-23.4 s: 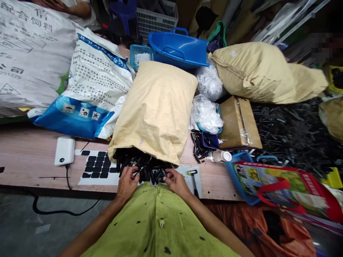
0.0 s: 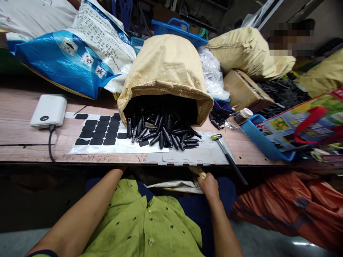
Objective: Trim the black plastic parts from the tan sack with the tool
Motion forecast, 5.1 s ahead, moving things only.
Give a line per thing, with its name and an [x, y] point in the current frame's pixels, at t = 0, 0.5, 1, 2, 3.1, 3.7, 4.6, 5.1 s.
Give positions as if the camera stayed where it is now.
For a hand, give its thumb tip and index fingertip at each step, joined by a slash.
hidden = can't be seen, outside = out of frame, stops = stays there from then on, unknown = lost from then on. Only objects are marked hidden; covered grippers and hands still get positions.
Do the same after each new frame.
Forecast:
off-white cloth sack with rolled rim: [176, 185] [172, 181] [173, 182] [167, 187] [166, 180] [164, 185] [167, 188] [164, 187]
right hand: [199, 178]/[202, 177] [194, 166]/[193, 167] [202, 178]/[200, 179] [167, 185]/[172, 191] [173, 176]/[170, 179] [166, 194]/[166, 191] [166, 196]/[167, 197] [170, 196]/[170, 200]

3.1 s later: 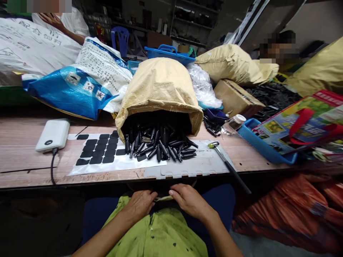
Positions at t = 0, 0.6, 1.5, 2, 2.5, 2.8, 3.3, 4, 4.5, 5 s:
small hammer with black handle: [228, 164] [228, 164] [228, 164] [228, 164] [228, 164] [228, 164] [228, 164] [223, 157] [224, 155] [185, 180]
off-white cloth sack with rolled rim: [165, 195] [165, 200] [168, 203] [165, 202] [165, 200] [163, 197] [167, 199] [166, 195] stops
black tapered plastic part: hidden hidden hidden hidden hidden hidden [153, 154] [154, 154] [172, 173] [151, 169]
left hand: [152, 203]/[156, 198] [152, 211]/[154, 210] [157, 215]/[157, 215] [151, 207]/[148, 204] [149, 206]/[146, 205] [152, 207]/[151, 204] [162, 182]/[159, 189] [152, 159]/[149, 158] [169, 176]/[168, 173] [147, 169]/[148, 167]
right hand: [172, 190]/[170, 193] [167, 210]/[167, 207] [168, 213]/[169, 214] [171, 212]/[173, 216] [172, 209]/[174, 213] [170, 207]/[171, 209] [171, 203]/[172, 206] [220, 157]/[224, 155] [226, 158]/[226, 158] [185, 183]/[185, 176]

